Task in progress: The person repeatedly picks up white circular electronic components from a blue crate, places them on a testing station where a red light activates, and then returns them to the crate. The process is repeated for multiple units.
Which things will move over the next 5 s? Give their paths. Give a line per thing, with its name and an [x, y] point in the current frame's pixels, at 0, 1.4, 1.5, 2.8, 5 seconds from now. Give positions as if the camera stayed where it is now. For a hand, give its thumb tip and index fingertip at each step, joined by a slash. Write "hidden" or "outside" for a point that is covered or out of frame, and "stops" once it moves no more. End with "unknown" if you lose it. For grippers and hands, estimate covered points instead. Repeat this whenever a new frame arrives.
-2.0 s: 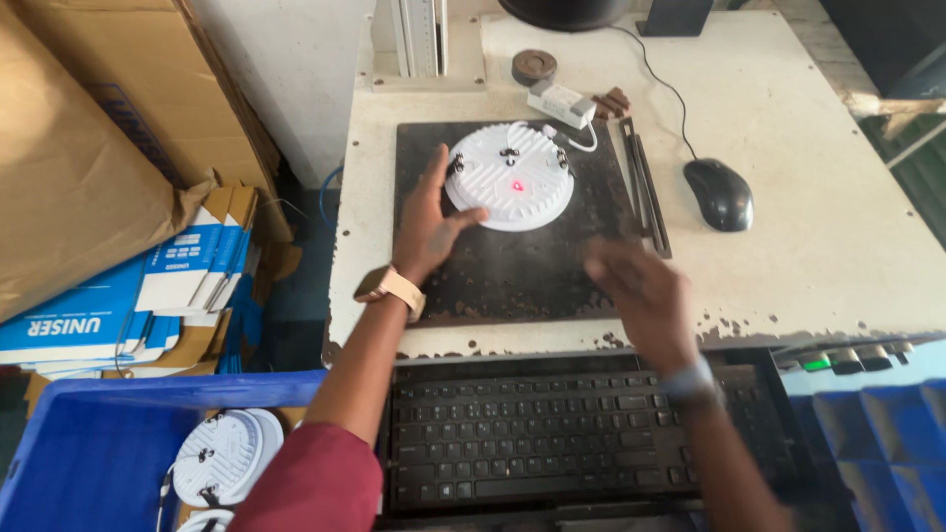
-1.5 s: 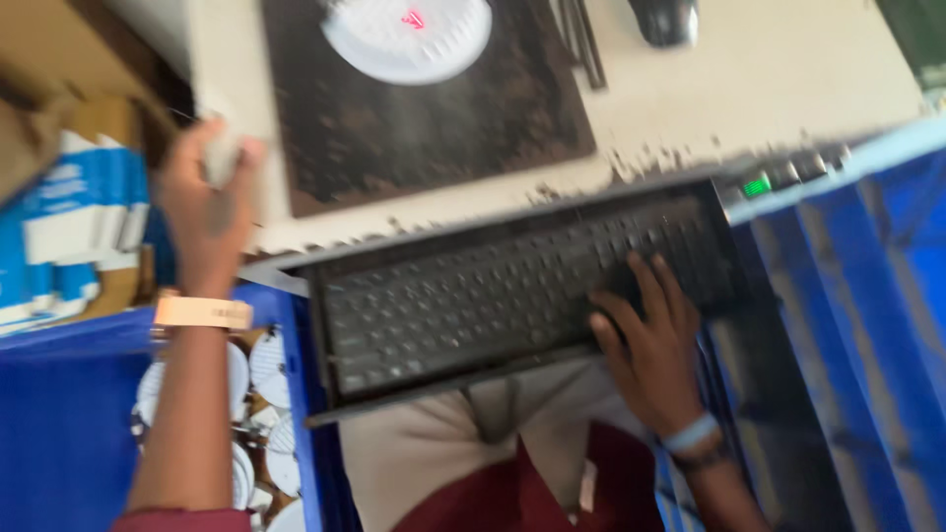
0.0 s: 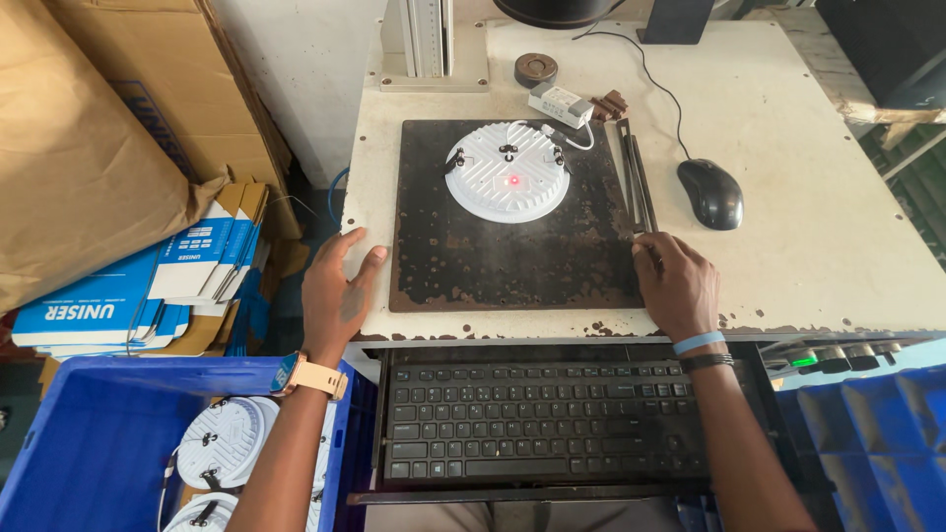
white round LED light with driver: [507, 171] [507, 171] [507, 171] [507, 171] outside
left hand: [383, 249]/[361, 231] [381, 249]/[362, 232] [383, 250]/[363, 233] [506, 241]/[491, 186] outside

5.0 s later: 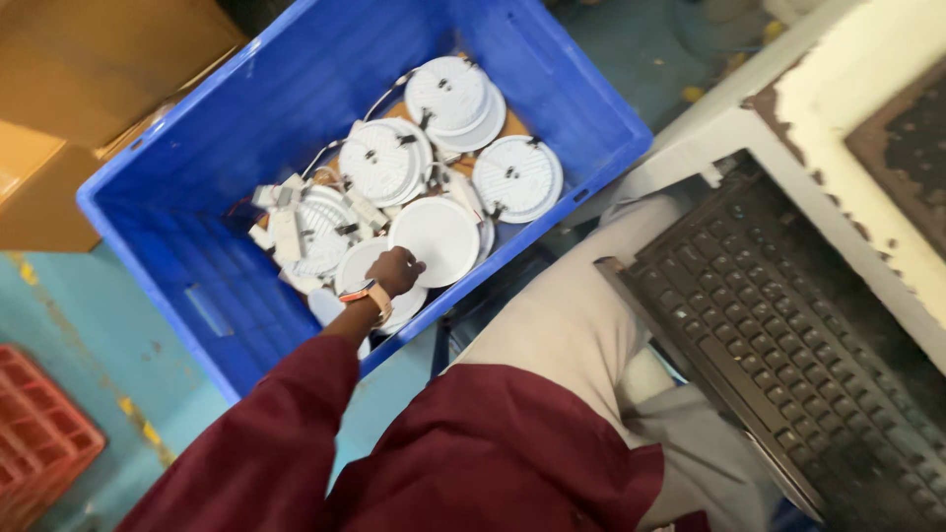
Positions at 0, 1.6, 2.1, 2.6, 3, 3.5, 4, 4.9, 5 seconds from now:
white round LED light with driver: [435, 241] hidden hidden hidden hidden hidden hidden [534, 263] [534, 263]
left hand: [435, 259]/[420, 256] outside [945, 116]/[926, 89] outside outside outside outside unknown

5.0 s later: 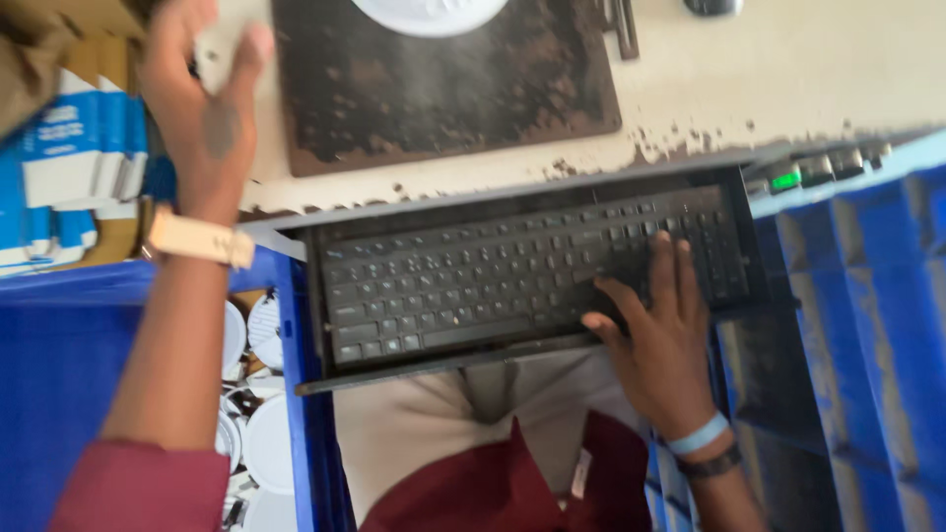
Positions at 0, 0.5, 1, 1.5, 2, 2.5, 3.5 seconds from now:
left hand: [272, 49]/[230, 25] [271, 100]/[239, 80] [270, 102]/[248, 87] [267, 101]/[250, 90] [264, 101]/[250, 91] [263, 101]/[250, 92] [291, 83]/[267, 57]
right hand: [588, 320]/[603, 280] [635, 97]/[650, 106] [627, 58]/[644, 80] stops

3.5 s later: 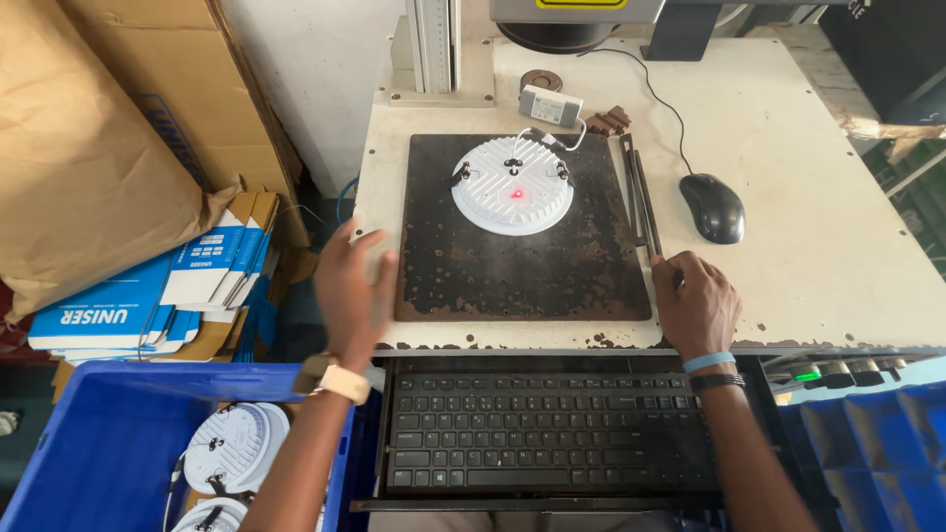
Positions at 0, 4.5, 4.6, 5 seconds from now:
white round LED light with driver: [511, 185] outside outside [277, 469]
right hand: [656, 260]/[670, 276] outside outside [575, 205]/[558, 173]

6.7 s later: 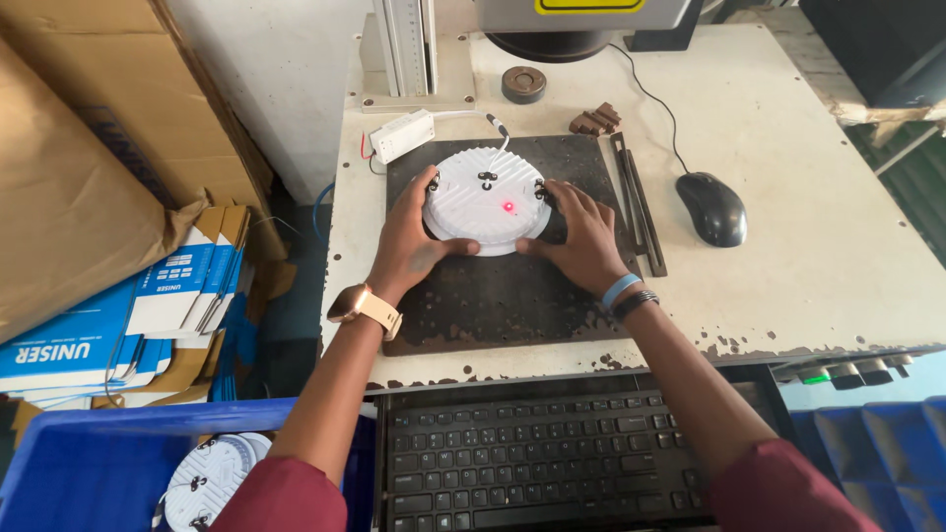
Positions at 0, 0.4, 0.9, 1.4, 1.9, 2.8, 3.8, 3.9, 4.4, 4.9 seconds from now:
left hand: [484, 252]/[429, 170] [485, 245]/[436, 172] [490, 243]/[442, 172] [494, 244]/[445, 171] [494, 245]/[445, 169] [398, 263]/[358, 222] [364, 302]/[326, 280] stops
right hand: [522, 245]/[552, 178] [531, 234]/[555, 173] [533, 235]/[557, 174] [536, 233]/[558, 173] [538, 233]/[559, 173] [639, 504]/[655, 473] [680, 255]/[669, 252] [674, 255]/[669, 250] [676, 259]/[681, 245] [689, 264]/[696, 242]

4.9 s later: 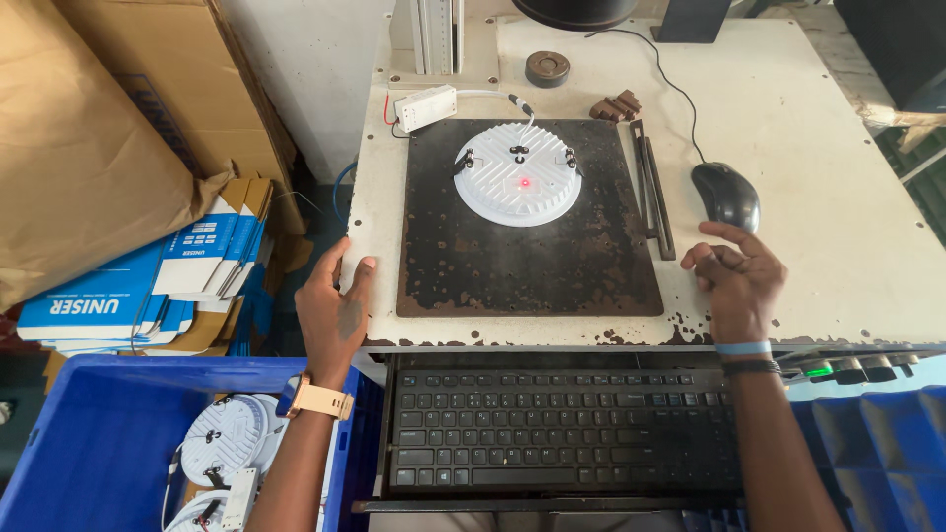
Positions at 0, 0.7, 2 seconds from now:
left hand: [374, 260]/[346, 242] [374, 262]/[347, 243] [571, 292]/[532, 207]

